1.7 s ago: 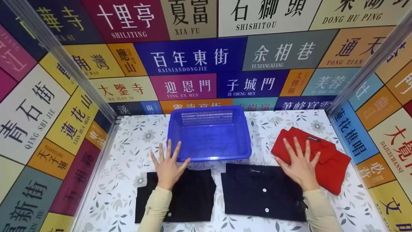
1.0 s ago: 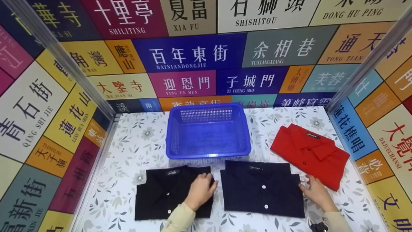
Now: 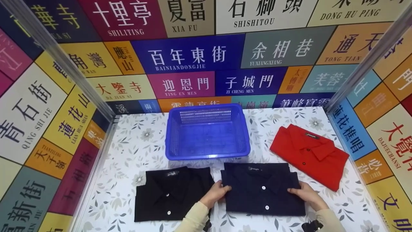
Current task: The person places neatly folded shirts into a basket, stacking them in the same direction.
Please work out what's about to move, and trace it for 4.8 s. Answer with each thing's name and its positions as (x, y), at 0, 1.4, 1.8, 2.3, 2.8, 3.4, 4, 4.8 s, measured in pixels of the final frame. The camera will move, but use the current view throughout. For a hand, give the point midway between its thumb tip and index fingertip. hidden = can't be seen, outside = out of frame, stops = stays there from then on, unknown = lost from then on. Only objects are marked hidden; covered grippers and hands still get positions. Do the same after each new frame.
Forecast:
navy blue folded shirt: (263, 190) (267, 190) (261, 182) (249, 171) (235, 156) (215, 134) (204, 129) (206, 136)
left hand: (233, 182) (241, 186) (233, 181) (220, 169) (205, 154) (184, 133) (175, 131) (179, 132)
right hand: (293, 183) (297, 177) (293, 173) (282, 163) (269, 149) (251, 127) (238, 122) (238, 127)

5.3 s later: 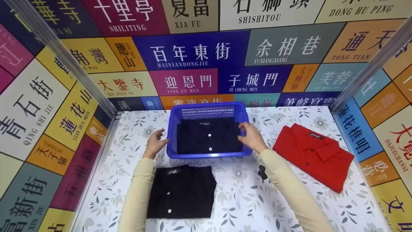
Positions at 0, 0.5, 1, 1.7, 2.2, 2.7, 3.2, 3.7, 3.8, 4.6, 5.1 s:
black folded shirt: (178, 192) (178, 192) (178, 192) (178, 192) (175, 194) (177, 194) (179, 191) (187, 191) (189, 190) (204, 189) (211, 176)
left hand: (171, 132) (170, 137) (165, 150) (147, 176) (143, 182) (150, 178) (154, 177) (161, 180) (162, 179) (182, 182) (186, 170)
right hand: (243, 130) (233, 138) (220, 158) (213, 187) (209, 190) (215, 191) (216, 185) (221, 177) (221, 178) (231, 175) (244, 158)

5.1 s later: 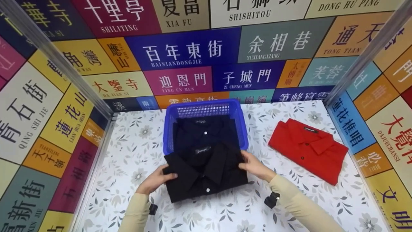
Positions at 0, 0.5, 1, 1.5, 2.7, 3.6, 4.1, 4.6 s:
black folded shirt: (206, 172) (209, 136) (207, 126) (206, 129) (204, 132) stops
left hand: (182, 167) (183, 133) (181, 120) (181, 122) (187, 124) (236, 137) (244, 145) (250, 153)
right hand: (240, 154) (248, 125) (245, 118) (243, 123) (252, 131) (304, 151) (343, 165) (328, 165)

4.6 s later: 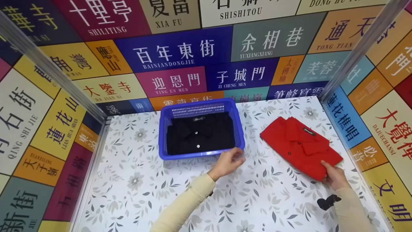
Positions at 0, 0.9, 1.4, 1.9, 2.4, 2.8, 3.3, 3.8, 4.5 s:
red folded shirt: (301, 148) (289, 169) (285, 170) (285, 170) (279, 169) (277, 169) (278, 162) (255, 145) (204, 127)
left hand: (247, 153) (254, 155) (257, 165) (261, 163) (255, 163) (255, 167) (261, 168) (231, 147) (181, 124)
right hand: (324, 161) (320, 172) (317, 167) (315, 164) (308, 158) (307, 156) (309, 144) (288, 132) (241, 119)

